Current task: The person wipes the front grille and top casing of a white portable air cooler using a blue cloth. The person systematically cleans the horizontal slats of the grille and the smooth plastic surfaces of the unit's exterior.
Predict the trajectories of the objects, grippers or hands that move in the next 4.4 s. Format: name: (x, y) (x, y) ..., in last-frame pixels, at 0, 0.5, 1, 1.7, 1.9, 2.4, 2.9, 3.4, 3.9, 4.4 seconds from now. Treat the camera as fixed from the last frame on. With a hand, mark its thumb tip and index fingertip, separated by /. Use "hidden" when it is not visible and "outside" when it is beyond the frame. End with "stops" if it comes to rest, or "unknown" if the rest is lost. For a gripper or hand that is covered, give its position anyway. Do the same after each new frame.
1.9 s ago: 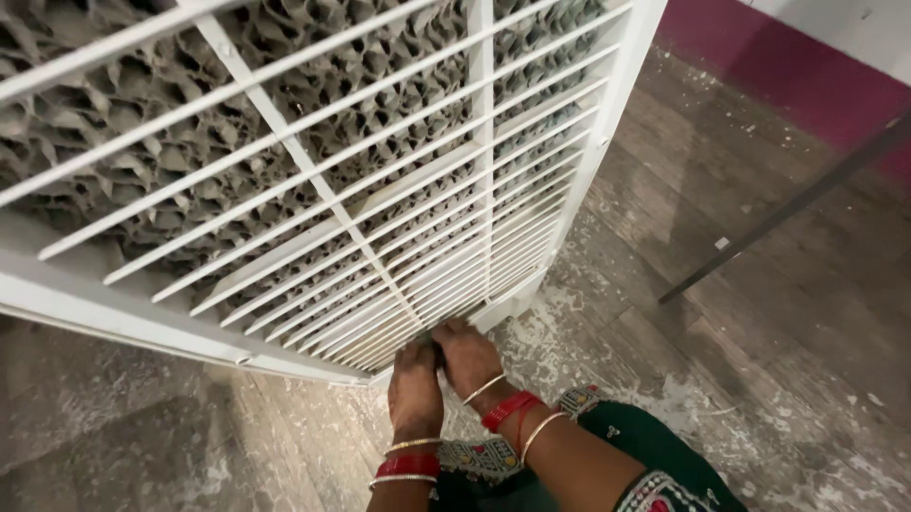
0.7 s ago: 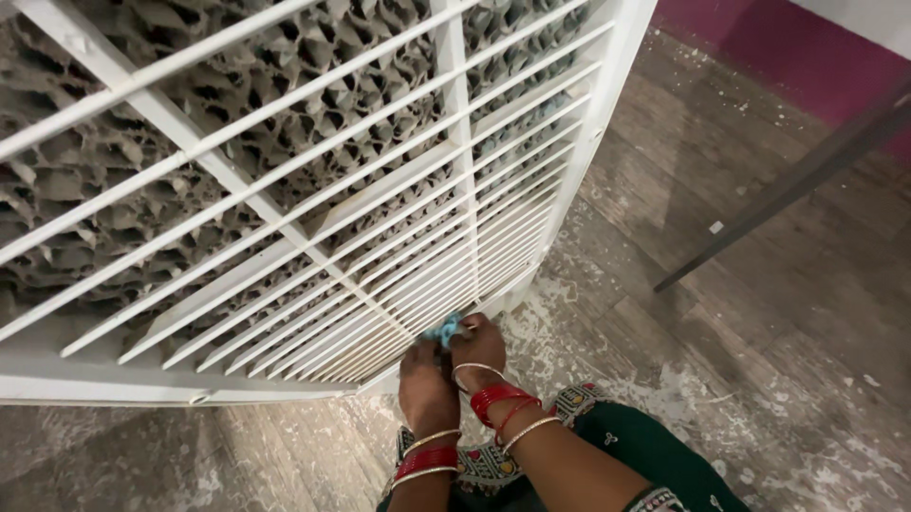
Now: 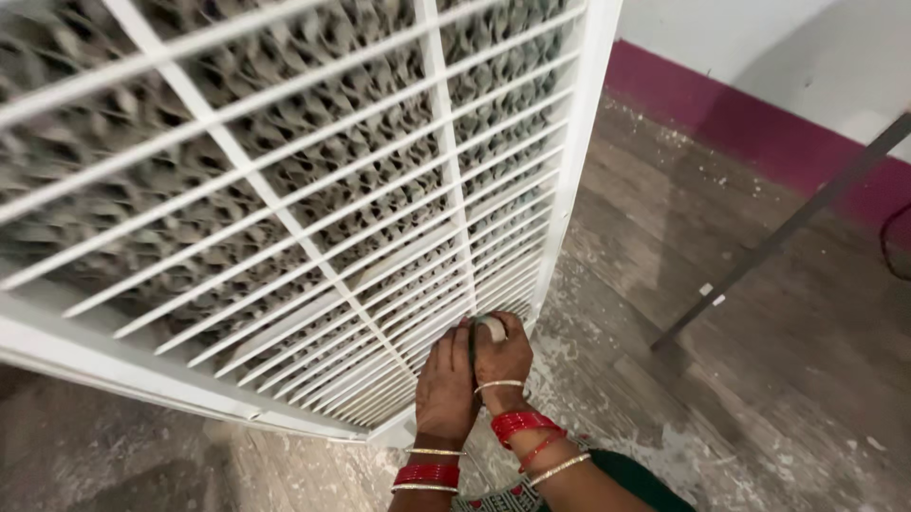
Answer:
blue cleaning cloth: (485, 330) (488, 302) (454, 133) outside hidden outside outside outside (348, 64) outside
left hand: (473, 373)/(462, 320) (489, 379)/(459, 304) (417, 266)/(388, 139) unknown
right hand: (484, 321)/(493, 313) (483, 297)/(493, 281) (469, 139)/(450, 20) unknown

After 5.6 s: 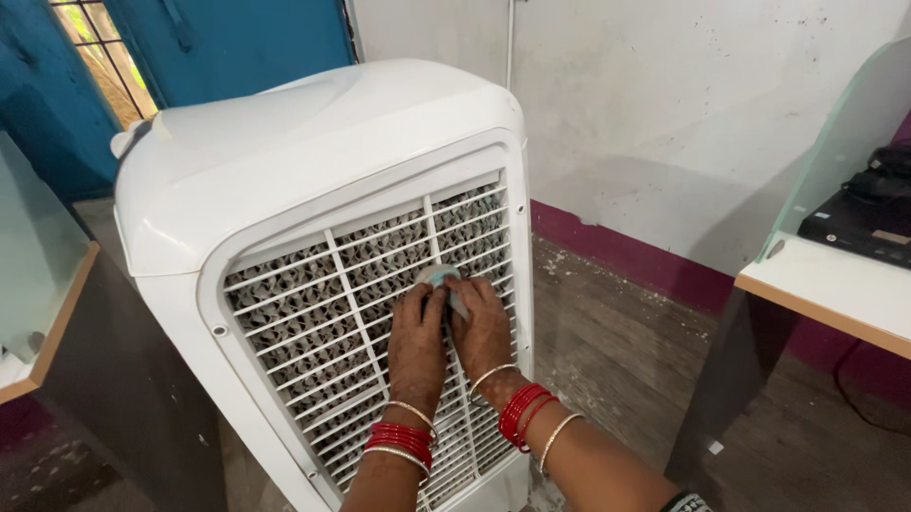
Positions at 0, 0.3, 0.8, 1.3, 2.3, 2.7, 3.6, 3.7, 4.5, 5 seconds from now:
blue cleaning cloth: (441, 283) (445, 303) (449, 313) (447, 319) (452, 340) (456, 371) (459, 376) (459, 389) (471, 402) (470, 417)
left hand: (434, 330)/(441, 288) (438, 345)/(445, 310) (442, 356)/(451, 322) (443, 358)/(447, 324) (455, 380)/(457, 346) (463, 406)/(464, 373) (464, 413)/(467, 385) (465, 424)/(467, 394) (474, 436)/(475, 409) (476, 454)/(482, 422)
right hand: (456, 309)/(447, 277) (460, 331)/(451, 302) (464, 335)/(456, 308) (454, 343)/(447, 315) (462, 359)/(462, 338) (472, 393)/(467, 370) (468, 396)/(471, 377) (471, 409)/(472, 387) (478, 417)/(478, 397) (481, 422)/(484, 410)

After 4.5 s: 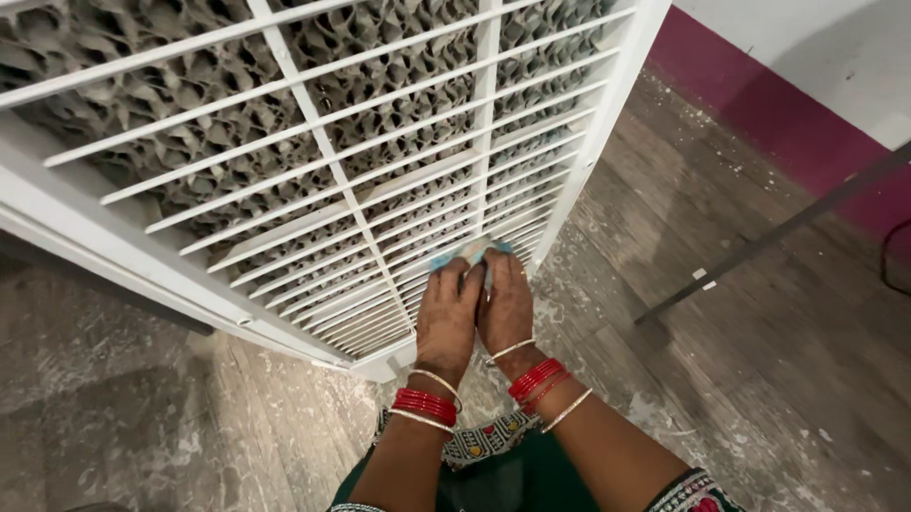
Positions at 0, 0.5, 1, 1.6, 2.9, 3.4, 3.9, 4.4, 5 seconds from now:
blue cleaning cloth: (473, 256) (467, 272) (472, 278) (459, 296) (489, 295) (486, 236) outside outside outside
left hand: (471, 299)/(477, 265) (469, 317)/(483, 280) (475, 315)/(482, 287) (470, 324)/(472, 299) (483, 313)/(483, 279) (455, 254)/(459, 192) unknown
right hand: (481, 278)/(486, 253) (483, 283)/(490, 267) (482, 285)/(488, 270) (476, 301)/(477, 293) (484, 298)/(486, 291) (475, 237)/(481, 187) unknown

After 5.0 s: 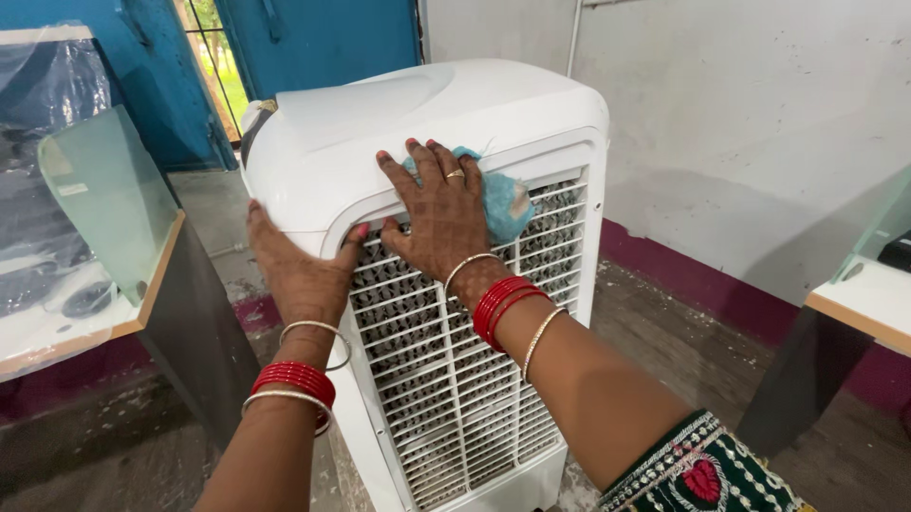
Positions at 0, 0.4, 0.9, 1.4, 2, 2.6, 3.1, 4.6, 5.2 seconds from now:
blue cleaning cloth: (488, 196) (491, 195) (491, 198) (493, 195) (530, 177) (539, 175) (453, 184) (451, 271) (452, 269)
left hand: (372, 228)/(250, 200) (333, 235)/(253, 230) (273, 268)/(298, 291) (280, 284)/(294, 306) (322, 284)/(331, 304) (328, 287)/(337, 302) (305, 229)/(312, 246) (326, 260)/(338, 278) (326, 262)/(340, 283)
right hand: (390, 223)/(386, 151) (389, 224)/(386, 152) (389, 225)/(384, 154) (395, 218)/(384, 154) (438, 210)/(437, 142) (453, 209)/(447, 144) (457, 214)/(417, 157) (341, 262)/(405, 197) (348, 256)/(403, 202)

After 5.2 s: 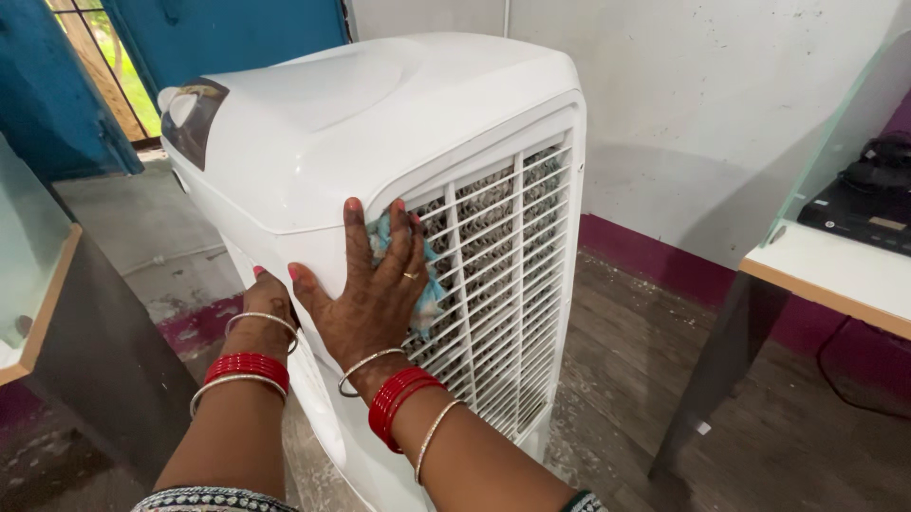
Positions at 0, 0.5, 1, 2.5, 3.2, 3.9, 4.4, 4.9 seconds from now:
blue cleaning cloth: (416, 273) (418, 274) (451, 272) (536, 244) (548, 227) (525, 238) (414, 270) (308, 325)
left hand: (264, 275)/(283, 296) (264, 282)/(286, 305) (278, 288)/(309, 309) (362, 254)/(339, 241) (404, 251)/(354, 246) (393, 246)/(372, 277) (344, 265)/(298, 270) (200, 294)/(229, 309)
right hand: (293, 270)/(353, 203) (300, 276)/(359, 210) (336, 277)/(400, 207) (459, 236)/(462, 192) (458, 216)/(559, 164) (438, 228)/(526, 185) (334, 272)/(397, 218) (242, 314)/(232, 257)

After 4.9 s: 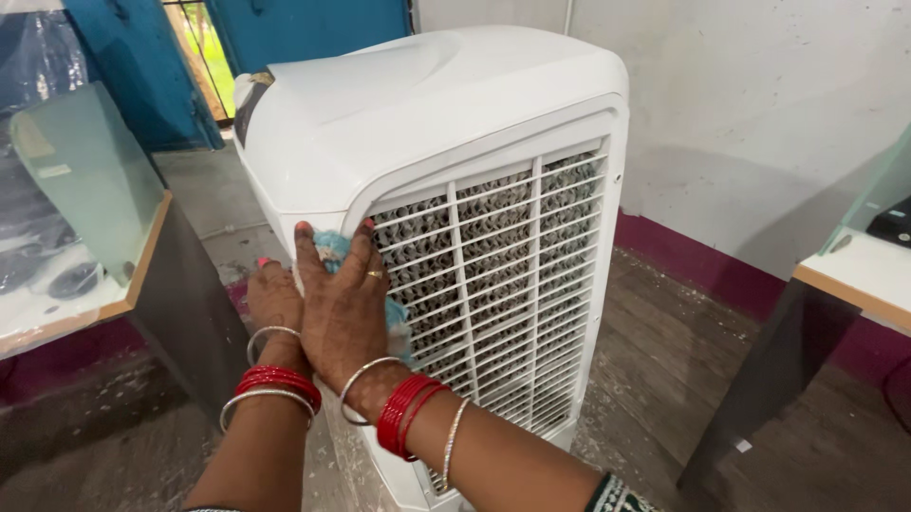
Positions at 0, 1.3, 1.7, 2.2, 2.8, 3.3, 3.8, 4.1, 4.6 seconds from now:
blue cleaning cloth: (363, 292) (500, 253) (510, 257) (515, 253) (510, 264) (489, 270) (520, 271) (533, 251) (530, 225)
left hand: (268, 257)/(291, 273) (455, 224)/(439, 197) (453, 226)/(437, 198) (454, 227)/(437, 197) (443, 235)/(427, 206) (406, 241)/(398, 212) (449, 240)/(439, 199) (473, 236)/(473, 193) (491, 226)/(470, 196)
right hand: (307, 275)/(303, 223) (477, 203)/(507, 174) (484, 201)/(508, 177) (505, 203)/(516, 177) (503, 207)/(509, 185) (483, 211)/(492, 192) (506, 224)/(502, 193) (541, 182)/(561, 157) (527, 204)/(542, 166)

